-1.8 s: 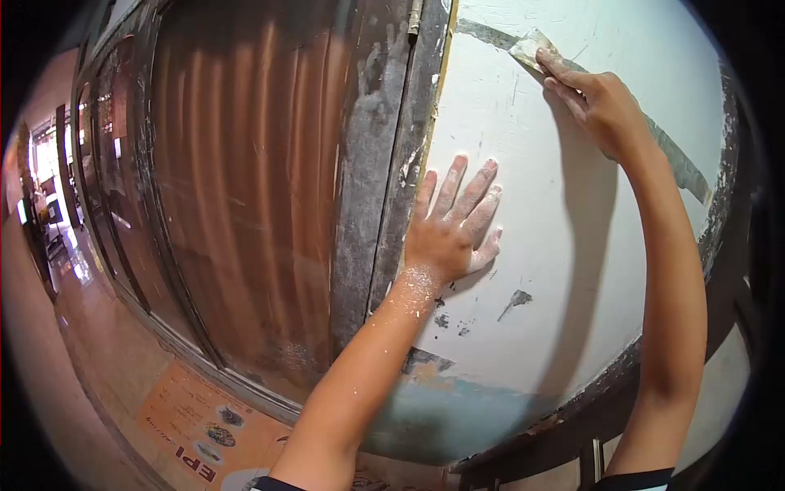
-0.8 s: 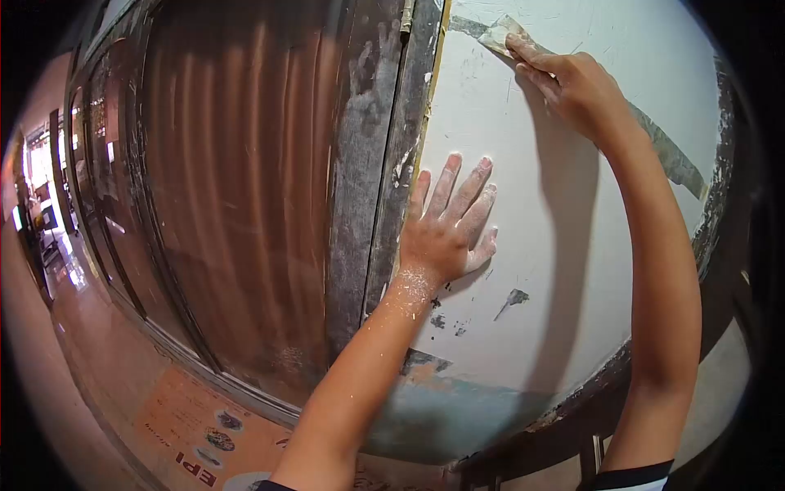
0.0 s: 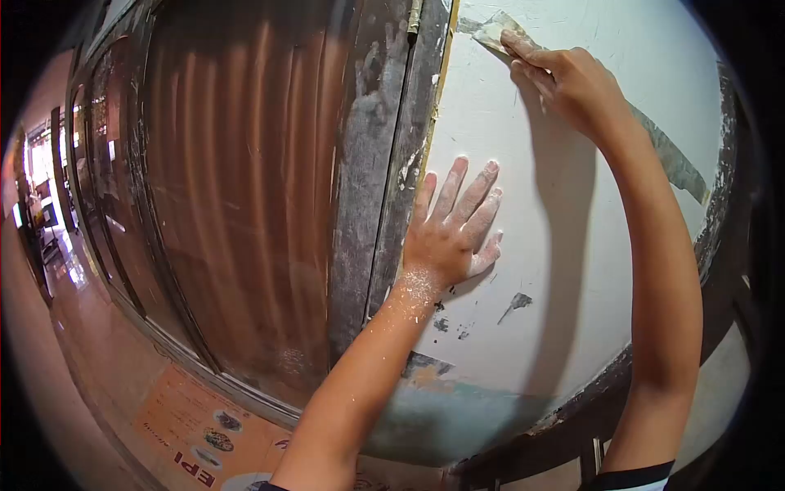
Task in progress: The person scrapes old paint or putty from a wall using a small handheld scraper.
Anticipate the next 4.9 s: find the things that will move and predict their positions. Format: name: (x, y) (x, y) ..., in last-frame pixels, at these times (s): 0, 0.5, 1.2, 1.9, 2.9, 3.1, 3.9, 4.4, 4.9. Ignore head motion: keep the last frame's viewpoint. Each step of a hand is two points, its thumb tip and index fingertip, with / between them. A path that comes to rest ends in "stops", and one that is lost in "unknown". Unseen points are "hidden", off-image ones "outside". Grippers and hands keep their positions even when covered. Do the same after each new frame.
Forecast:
small metal paint scraper: (503, 38) (490, 33) (484, 33) (592, 83) (435, 233) (435, 228) (430, 213) (435, 202) (454, 143)
left hand: (490, 236)/(495, 195) (490, 236)/(495, 194) (491, 237)/(495, 197) (487, 232)/(490, 198) (440, 249)/(420, 206) (439, 244)/(420, 210) (431, 244)/(430, 214) (437, 224)/(435, 195) (453, 174)/(452, 142)
right hand: (521, 66)/(517, 56) (507, 58)/(501, 46) (501, 58)/(496, 50) (595, 107)/(594, 69) (598, 120)/(602, 78) (594, 128)/(601, 87) (599, 129)/(605, 93) stops

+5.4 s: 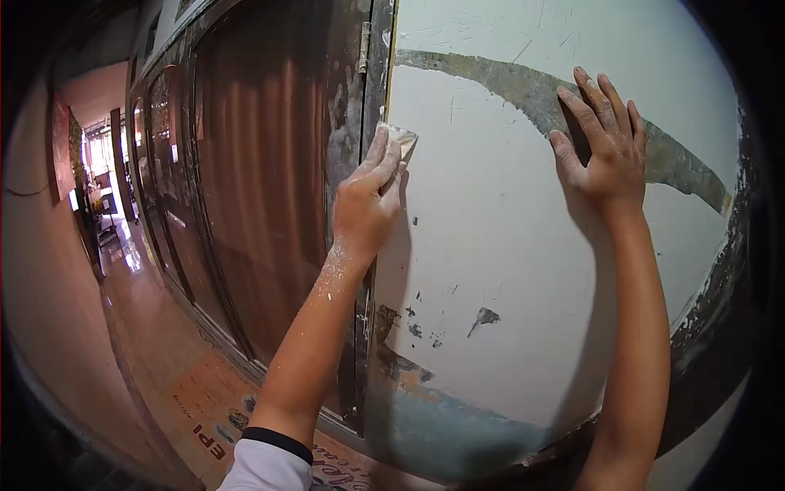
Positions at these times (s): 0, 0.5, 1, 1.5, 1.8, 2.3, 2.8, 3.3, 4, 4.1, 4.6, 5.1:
small metal paint scraper: (397, 145) (402, 109) (400, 88) (400, 78) (399, 87) (391, 81) (390, 78) (392, 85) (396, 81) (396, 79) (397, 78) (400, 84)
left hand: (400, 167)/(396, 140) (403, 133)/(400, 108) (398, 107)/(397, 84) (395, 99)/(395, 76) (392, 112)/(396, 83) (384, 107)/(394, 81) (382, 104)/(392, 77) (385, 110)/(394, 85) (389, 107)/(398, 78) (388, 106)/(395, 80) (392, 109)/(401, 77) (391, 112)/(401, 82)

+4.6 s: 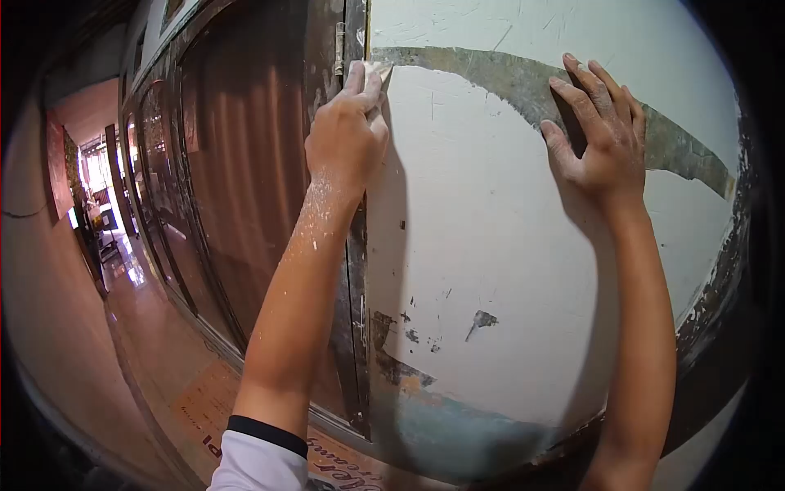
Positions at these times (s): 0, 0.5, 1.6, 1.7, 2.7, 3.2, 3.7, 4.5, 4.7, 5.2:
small metal paint scraper: (374, 77) (377, 84) (379, 84) (380, 80) (385, 81) (385, 81) (389, 73) (389, 79) stops
left hand: (371, 110)/(379, 76) (370, 114)/(379, 81) (377, 110)/(380, 83) (377, 107)/(380, 80) (380, 109)/(386, 81) (379, 112)/(388, 83) (380, 105)/(390, 76) (380, 112)/(393, 83) (380, 109)/(393, 80) (389, 106)/(392, 80)

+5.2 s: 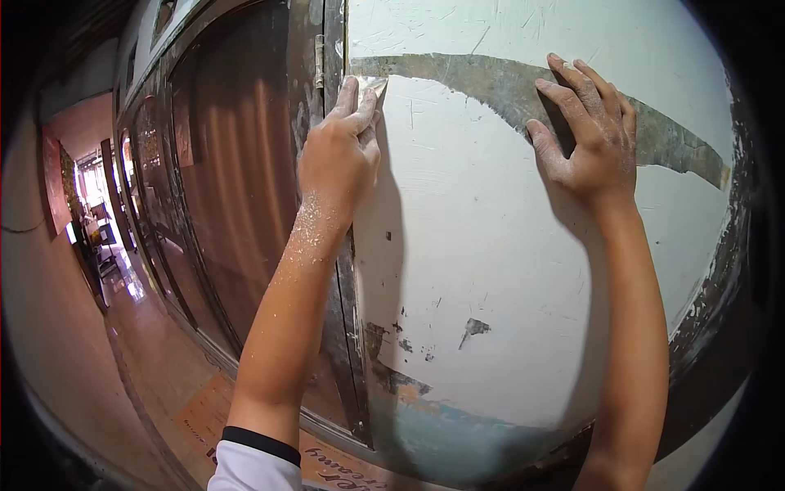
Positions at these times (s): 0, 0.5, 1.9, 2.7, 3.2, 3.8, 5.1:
small metal paint scraper: (369, 92) (372, 91) (375, 92) (378, 93) (381, 92) (385, 95) (389, 91)
left hand: (369, 117)/(372, 90) (369, 121)/(371, 95) (374, 123)/(374, 95) (371, 128)/(382, 97) (379, 120)/(381, 93) (382, 125)/(385, 96) (380, 122)/(388, 93)
right hand: (544, 124)/(544, 86) (546, 125)/(544, 87) (541, 111)/(553, 56) unknown

